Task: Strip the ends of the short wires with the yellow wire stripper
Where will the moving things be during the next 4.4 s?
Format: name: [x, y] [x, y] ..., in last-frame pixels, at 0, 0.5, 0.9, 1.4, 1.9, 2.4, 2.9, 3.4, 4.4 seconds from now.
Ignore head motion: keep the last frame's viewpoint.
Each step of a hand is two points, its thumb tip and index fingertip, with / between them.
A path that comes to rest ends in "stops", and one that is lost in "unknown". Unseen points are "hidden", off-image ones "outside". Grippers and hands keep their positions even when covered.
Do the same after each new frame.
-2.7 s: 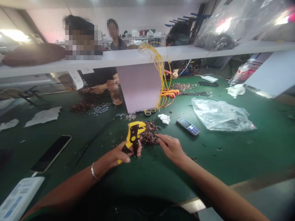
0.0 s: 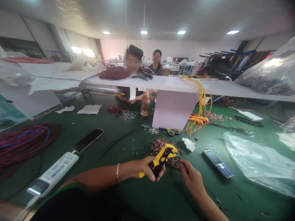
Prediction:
yellow and black wire stripper: [161, 160] [163, 160] [163, 155] [161, 158] [159, 154] [159, 154] [160, 157] [160, 156] [157, 150]
thin black wire: [179, 162] [179, 163] [212, 164] [191, 166] [166, 169] [166, 173] [167, 166] [166, 172] [169, 169]
left hand: [154, 183]/[164, 171] [154, 182]/[164, 171] [154, 176]/[165, 166] [154, 180]/[163, 167] [155, 177]/[162, 167] [153, 179]/[161, 173] [155, 183]/[164, 173] [155, 180]/[163, 173] [153, 172]/[162, 163]
right hand: [182, 164]/[178, 163] [180, 165]/[176, 164] [214, 169]/[208, 163] [204, 168]/[200, 163] [169, 171]/[162, 168] [167, 173]/[162, 177] [173, 173]/[166, 172] [167, 173]/[163, 177] [171, 169]/[168, 172]

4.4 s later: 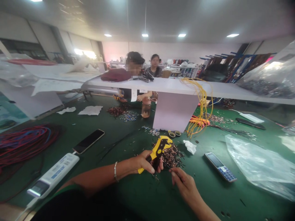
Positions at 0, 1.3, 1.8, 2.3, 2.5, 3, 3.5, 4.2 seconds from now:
thin black wire: [171, 171] [183, 162] [181, 162] [170, 167] [169, 168] [169, 168] hidden hidden
left hand: [154, 174]/[163, 166] [153, 169]/[165, 160] [152, 169]/[166, 165] [152, 165]/[166, 160] [151, 165]/[166, 159] [149, 169]/[164, 165] [147, 169]/[165, 166] [147, 171]/[163, 168]
right hand: [172, 172]/[169, 174] [186, 166]/[182, 164] [185, 166]/[179, 162] [175, 171]/[169, 167] [173, 172]/[166, 170] [170, 174]/[165, 172] [208, 163]/[214, 152] [216, 167]/[224, 161]

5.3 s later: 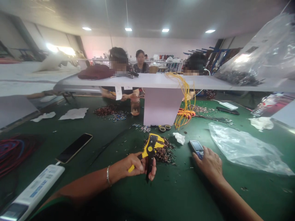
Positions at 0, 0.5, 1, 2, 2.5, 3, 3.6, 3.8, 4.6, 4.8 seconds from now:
yellow and black wire stripper: [150, 149] [150, 149] [148, 146] [147, 151] [147, 152] [147, 152] [147, 153] [147, 154] [148, 156] [148, 156]
thin black wire: hidden [156, 160] [157, 164] [168, 153] [166, 156] [165, 157] [161, 163] [160, 164] stops
left hand: [140, 171]/[154, 166] [140, 170]/[152, 166] [136, 166]/[153, 161] [139, 171]/[152, 163] [139, 172]/[153, 163] [139, 172]/[152, 163] [139, 174]/[153, 164] [139, 175]/[152, 164] [140, 179]/[151, 168] [141, 179]/[152, 167]
right hand: [196, 152]/[203, 147] [158, 165]/[152, 161] [159, 165]/[155, 172] [171, 156]/[166, 155] [169, 159]/[166, 160] [168, 161]/[164, 160] [164, 163]/[163, 170] [162, 163]/[161, 168] [159, 165]/[160, 171] [160, 165]/[160, 170]

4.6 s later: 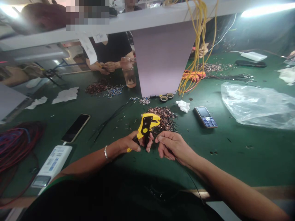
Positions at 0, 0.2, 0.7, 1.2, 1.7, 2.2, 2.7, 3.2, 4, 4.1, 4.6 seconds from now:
yellow and black wire stripper: [145, 130] [145, 130] [146, 132] [150, 135] [151, 139] [150, 137] [149, 136] [149, 134] [150, 132] [150, 131] [145, 123]
thin black wire: [157, 139] [157, 139] [158, 139] [157, 141] [166, 146] [164, 144] [161, 142] [158, 140] [158, 138] [158, 138] [166, 125]
left hand: [139, 152]/[150, 140] [139, 151]/[150, 140] [141, 152]/[150, 141] [141, 146]/[148, 136] [140, 146]/[147, 135] [141, 146]/[148, 137] [141, 145]/[148, 136] [141, 144]/[146, 138] [143, 141]/[145, 139] [144, 142]/[145, 140] [137, 142]/[149, 137]
right hand: [157, 138]/[158, 144] [158, 138]/[158, 142] [158, 139]/[159, 143] [156, 141]/[157, 145] [156, 143]/[160, 149] [157, 141]/[162, 149] [157, 140]/[162, 149] [156, 140]/[157, 145] [158, 139]/[158, 142] [160, 137]/[159, 141] [168, 127]/[165, 129]

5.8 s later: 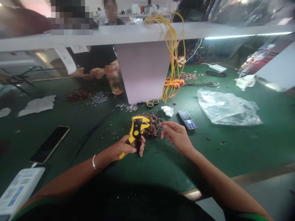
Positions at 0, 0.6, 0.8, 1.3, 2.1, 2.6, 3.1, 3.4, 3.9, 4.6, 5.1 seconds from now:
yellow and black wire stripper: [136, 133] [131, 134] [132, 136] [131, 136] [141, 142] [140, 137] [128, 129] [128, 131] stops
thin black wire: [160, 125] [153, 135] [153, 135] [153, 136] [158, 136] [157, 131] [153, 137] stops
left hand: [136, 152]/[144, 142] [130, 154]/[140, 144] [129, 156]/[140, 147] [128, 157]/[140, 149] [131, 144]/[138, 133] [131, 144]/[137, 132] [123, 150]/[138, 139] [124, 154]/[137, 140] [124, 154]/[138, 142] stops
right hand: [164, 125]/[160, 125] [157, 138]/[151, 137] [157, 137]/[151, 136] [157, 138]/[151, 139] [152, 138]/[153, 142] [158, 132]/[155, 131] [155, 137]/[153, 137] stops

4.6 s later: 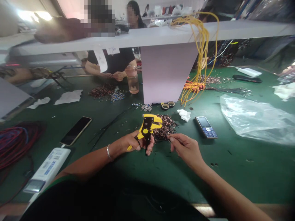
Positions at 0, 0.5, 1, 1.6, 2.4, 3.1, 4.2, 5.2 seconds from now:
right hand: [171, 138]/[168, 139] [168, 140]/[166, 140] [165, 141]/[163, 143] [168, 139]/[166, 140] [169, 142]/[166, 143] [168, 142]/[164, 144] [169, 142]/[166, 142] [168, 143]/[163, 144]

